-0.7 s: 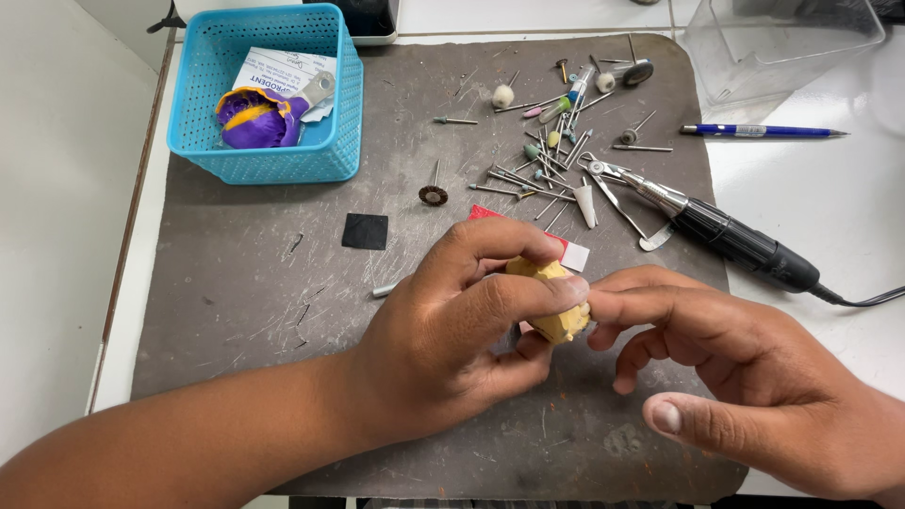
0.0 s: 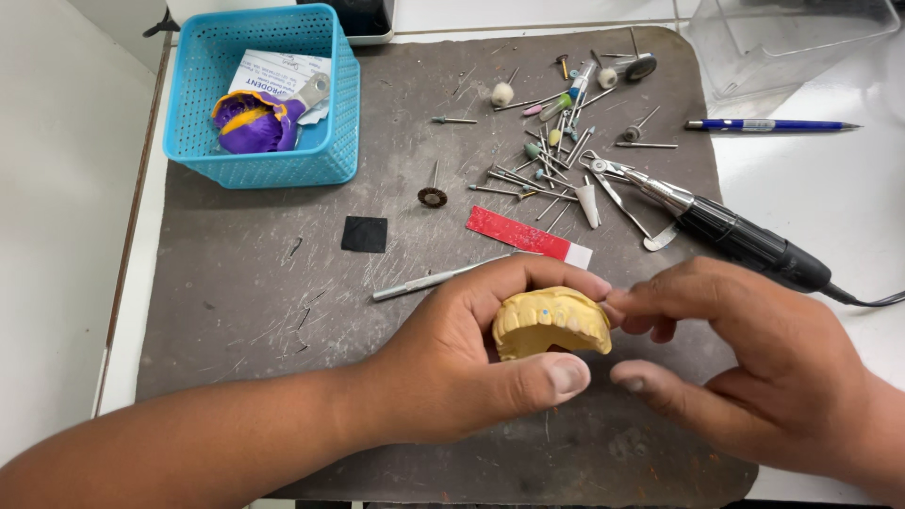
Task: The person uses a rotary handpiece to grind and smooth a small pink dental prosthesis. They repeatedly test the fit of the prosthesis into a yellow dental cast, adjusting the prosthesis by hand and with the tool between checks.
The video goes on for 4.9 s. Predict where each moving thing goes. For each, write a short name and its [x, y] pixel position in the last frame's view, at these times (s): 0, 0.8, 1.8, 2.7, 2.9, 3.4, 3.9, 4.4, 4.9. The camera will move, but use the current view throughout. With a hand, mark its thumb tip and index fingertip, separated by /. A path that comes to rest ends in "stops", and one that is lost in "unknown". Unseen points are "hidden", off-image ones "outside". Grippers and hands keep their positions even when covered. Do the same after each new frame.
yellow dental cast: [552, 322] [555, 336] [576, 335] [562, 376] [557, 328] [553, 280] [568, 265] [565, 275] [541, 268]
left hand: [572, 376]/[607, 296] [576, 360]/[603, 310] [599, 411]/[615, 297] [603, 425]/[622, 363] [599, 379]/[610, 313] [595, 309]/[595, 243] [525, 253]/[610, 206] [554, 276]/[596, 226] [511, 262]/[571, 220]
right hand: [633, 383]/[630, 296] [634, 384]/[624, 314] [649, 351]/[636, 296] [623, 358]/[629, 357] [614, 326]/[618, 316] [593, 296]/[610, 271] [612, 261]/[617, 231] [593, 269]/[605, 233] [619, 273]/[635, 250]

